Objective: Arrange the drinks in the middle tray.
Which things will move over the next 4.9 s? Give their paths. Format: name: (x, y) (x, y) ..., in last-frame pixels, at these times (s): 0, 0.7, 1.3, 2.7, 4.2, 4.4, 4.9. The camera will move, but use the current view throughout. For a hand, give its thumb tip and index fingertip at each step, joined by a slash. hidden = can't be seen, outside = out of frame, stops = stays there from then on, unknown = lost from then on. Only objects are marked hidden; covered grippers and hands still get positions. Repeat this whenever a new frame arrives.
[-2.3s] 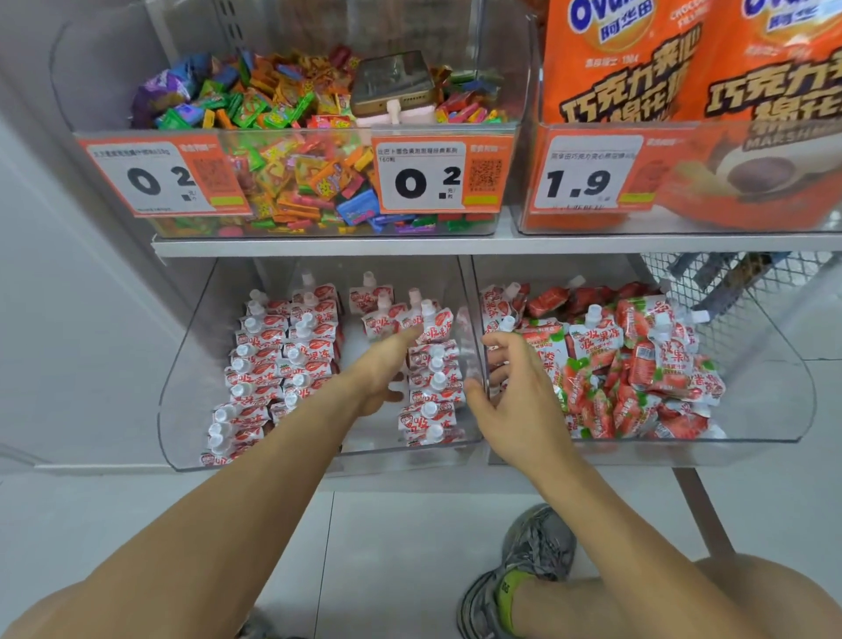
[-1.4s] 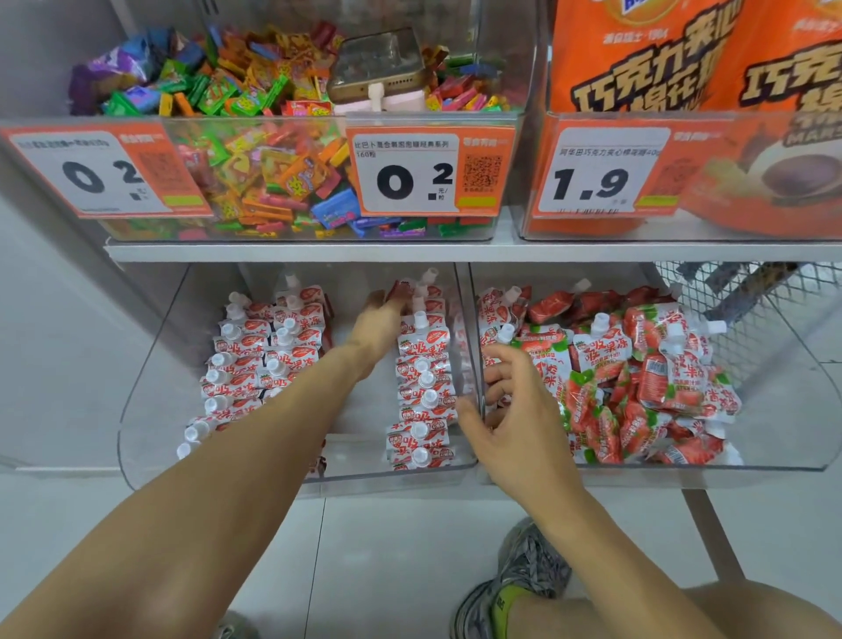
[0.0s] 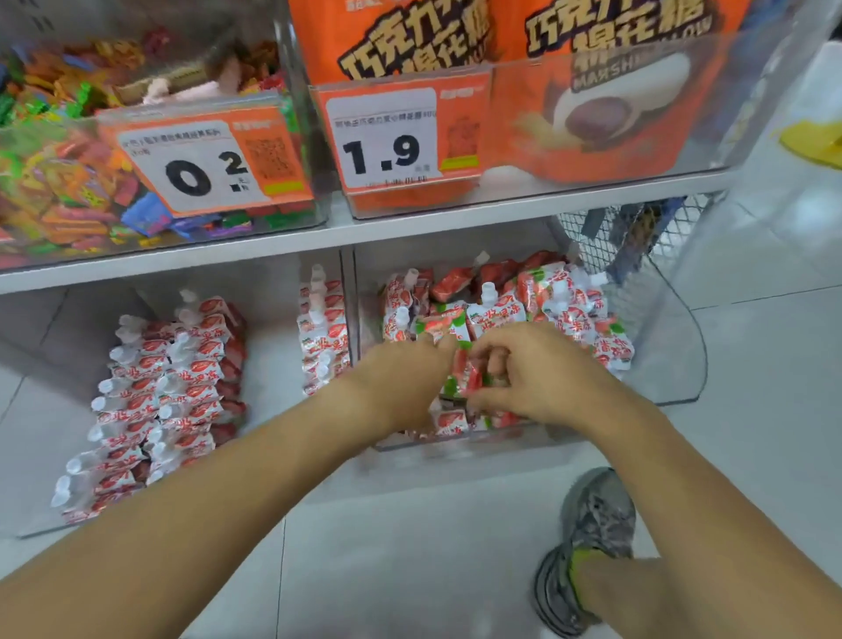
strawberry drink pouch with white cap: (463, 373) (466, 347) (409, 329) (362, 341) (360, 340) (383, 337) (393, 337)
left hand: (429, 421)/(439, 357) (441, 409)/(447, 407) (414, 349)/(389, 325) (368, 329)/(361, 316) (366, 329)/(358, 313) (385, 330)/(380, 310) (395, 329)/(391, 312)
right hand: (465, 405)/(470, 360) (483, 352)/(467, 330) (462, 400)/(449, 363) (405, 427)/(398, 371) (452, 407)/(436, 378) (467, 399)/(430, 372) (422, 362)/(443, 373)

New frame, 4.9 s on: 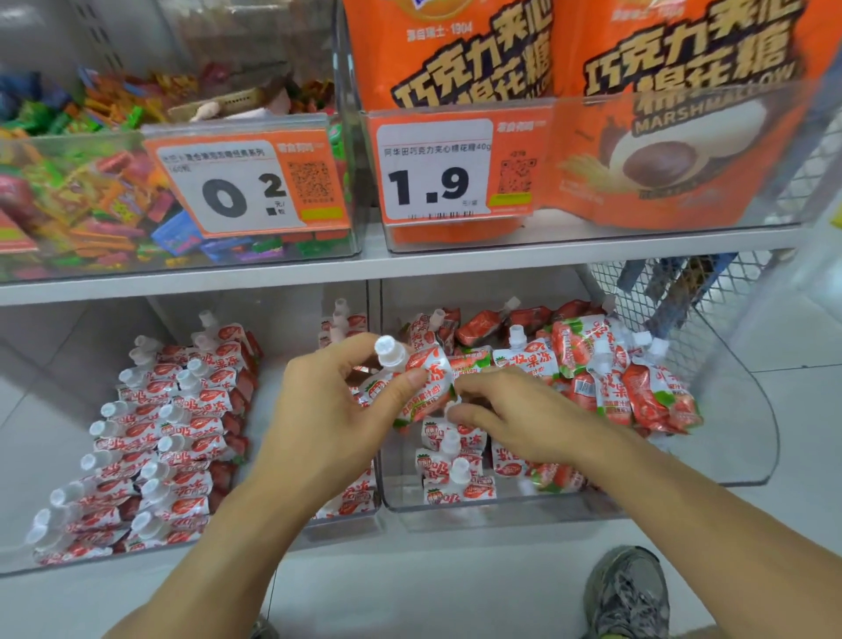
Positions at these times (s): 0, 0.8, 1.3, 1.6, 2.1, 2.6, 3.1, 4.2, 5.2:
strawberry drink pouch with white cap: (421, 382) (422, 358) (419, 356) (421, 363) (408, 356) (329, 346) (354, 352) (367, 346) (447, 363)
left hand: (425, 374)/(420, 353) (414, 350)/(415, 341) (411, 345)/(409, 335) (414, 349)/(411, 341) (402, 345)/(400, 340) (321, 335)/(318, 319) (349, 339)/(347, 334) (358, 332)/(357, 318) (453, 360)/(449, 332)
right hand: (445, 411)/(469, 425) (457, 389)/(439, 373) (453, 405)/(444, 399) (461, 430)/(436, 383) (428, 411)/(439, 391) (413, 413)/(422, 417) (418, 412)/(419, 385) (466, 421)/(462, 389) (447, 383)/(437, 333)

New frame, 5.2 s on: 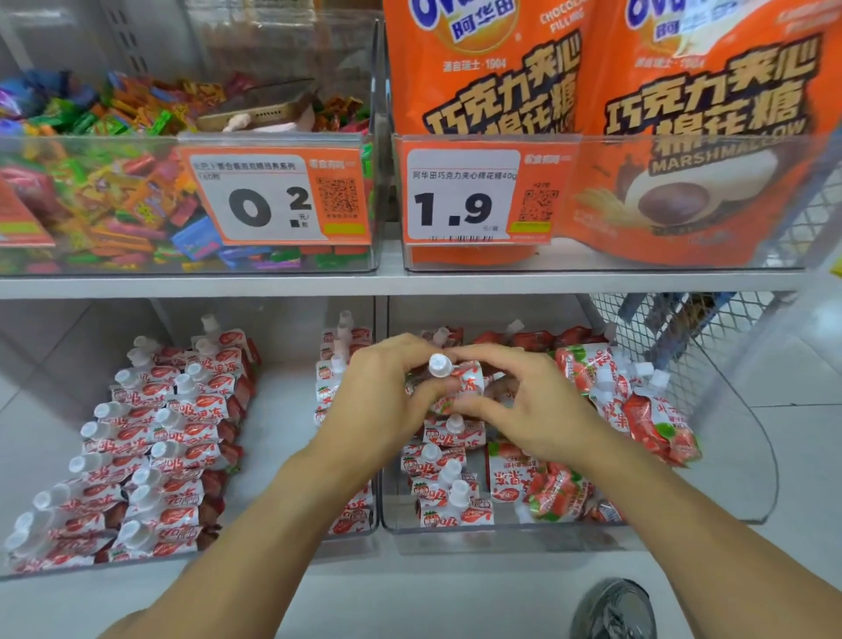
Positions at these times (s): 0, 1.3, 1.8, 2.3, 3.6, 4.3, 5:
strawberry drink pouch with white cap: (454, 383) (402, 376) (289, 396) (305, 406) (483, 383) (433, 396) (425, 405)
strawberry drink pouch with white cap: hidden hidden (418, 363) (425, 379) (575, 335) hidden hidden
left hand: (460, 380)/(458, 352) (396, 387)/(403, 360) (308, 388)/(311, 369) (330, 397)/(329, 373) (466, 366)/(462, 352) (403, 428)/(378, 370) (410, 424)/(384, 369)
right hand: (452, 403)/(445, 352) (439, 391)/(428, 344) (405, 377)/(424, 320) (431, 359)/(443, 339) (619, 341)/(611, 337) (459, 394)/(453, 389) (488, 434)/(439, 388)

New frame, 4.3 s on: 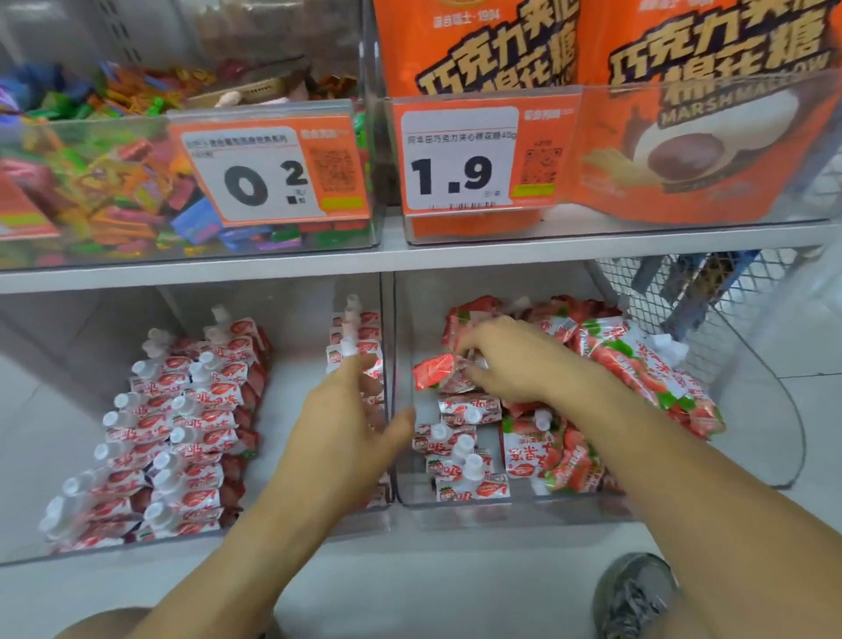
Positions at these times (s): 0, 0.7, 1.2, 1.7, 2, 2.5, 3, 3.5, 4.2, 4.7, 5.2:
strawberry drink pouch with white cap: (441, 373) (441, 382) (429, 370) (428, 384) stops
strawberry drink pouch with white cap: (467, 324) (467, 324) (467, 324) (467, 324) (467, 324) (416, 329) (430, 345) (428, 364) stops
strawberry drink pouch with white cap: hidden hidden hidden hidden hidden hidden hidden hidden (508, 339) (552, 343) (467, 345)
left hand: (411, 405)/(384, 350) (418, 401)/(390, 349) (419, 399)/(395, 355) (420, 396)/(391, 351) (417, 399)/(391, 364) (418, 402)/(401, 385) (419, 405)/(399, 387) (418, 406)/(402, 379) (419, 404)/(403, 376) (417, 400)/(399, 381) (418, 400)/(398, 370)
right hand: (468, 372)/(461, 367) (499, 410)/(448, 367) (451, 386)/(436, 351) (443, 420)/(425, 371) (448, 407)/(427, 367) (416, 353)/(415, 294) (430, 341)/(431, 315) (434, 376)/(418, 357) (502, 357)/(503, 330) (569, 348)/(611, 359) (461, 379)/(493, 353)

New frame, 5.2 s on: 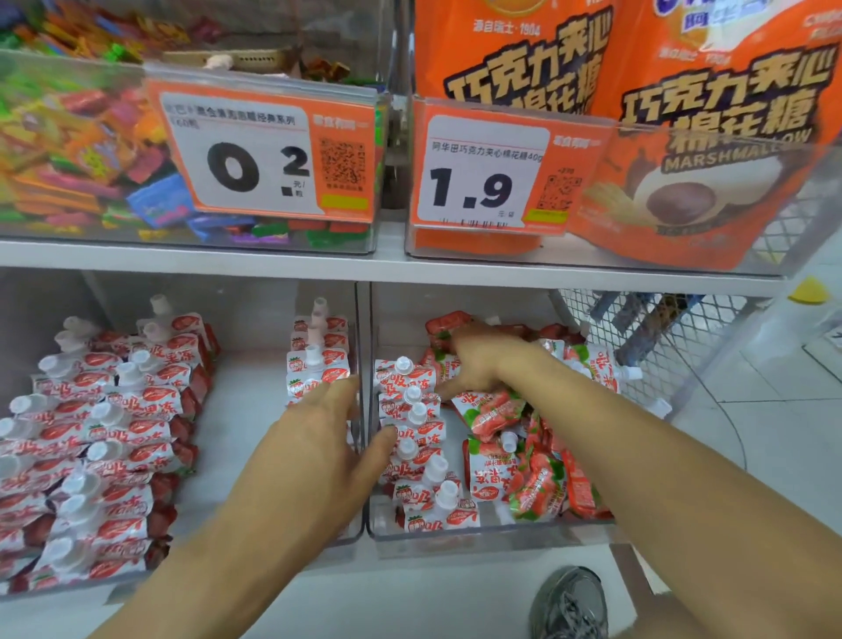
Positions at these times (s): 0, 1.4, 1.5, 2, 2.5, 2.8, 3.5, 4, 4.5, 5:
strawberry drink pouch with white cap: (451, 364) (408, 364) stops
strawberry drink pouch with white cap: hidden (518, 382) (518, 382) (485, 387) (449, 319) (410, 323) (399, 348) stops
strawberry drink pouch with white cap: (449, 325) (449, 325) (449, 325) (449, 325) hidden hidden hidden (447, 345) (408, 316) (402, 317)
left hand: (398, 421)/(377, 386) (401, 421)/(379, 401) (402, 420)/(377, 397) (400, 416)/(379, 389) (399, 415)/(375, 401) (401, 410)/(375, 393) (399, 413)/(377, 397) (397, 416)/(367, 407) (398, 420)/(370, 408) (399, 422)/(376, 404)
right hand: (431, 395)/(465, 370) (408, 330)/(401, 339) (442, 330)/(428, 324) (492, 406)/(474, 350) (443, 341)/(467, 318) (403, 332)/(434, 324) (399, 345)/(400, 346) (449, 351)/(442, 331) (402, 337)/(411, 315) (403, 317)/(409, 299)

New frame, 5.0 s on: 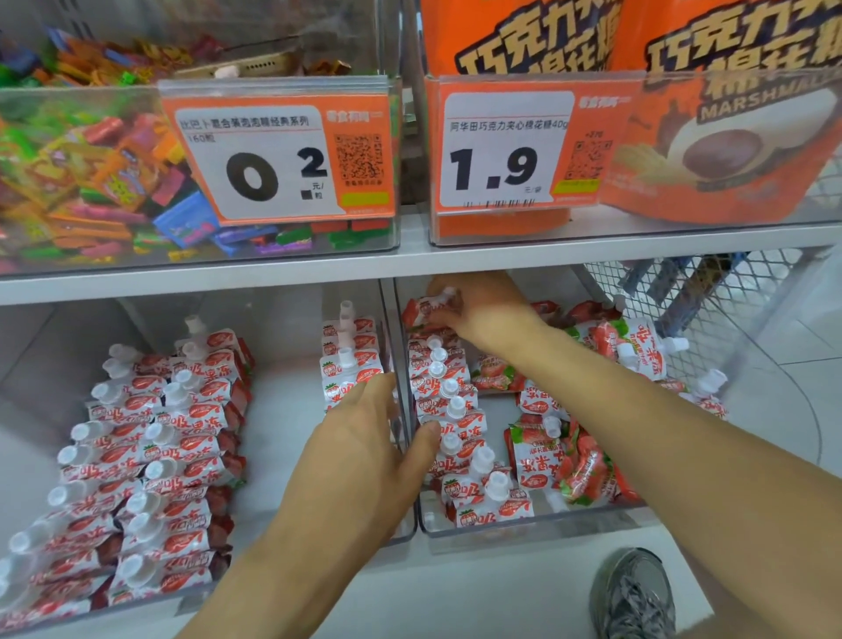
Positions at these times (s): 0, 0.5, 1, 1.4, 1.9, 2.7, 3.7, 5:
strawberry drink pouch with white cap: (438, 365) (438, 365) (447, 363) (454, 355) (444, 348) (434, 364) stops
strawberry drink pouch with white cap: (430, 311) (446, 312) (470, 317) (473, 313) (463, 311) (430, 327) (422, 325) (422, 325)
left hand: (441, 417)/(416, 401) (441, 389)/(433, 340) (459, 361)/(449, 343) (452, 344)/(455, 337) (450, 326)/(434, 327) (421, 383)/(400, 323) (416, 378)/(389, 322) (603, 457)/(597, 425)
right hand: (431, 311)/(434, 293) (439, 314)/(451, 308) (463, 309)/(467, 309) (462, 303)/(469, 301) (462, 301)/(447, 299) (456, 318)/(428, 322) (434, 395)/(458, 399) (662, 461)/(654, 389)

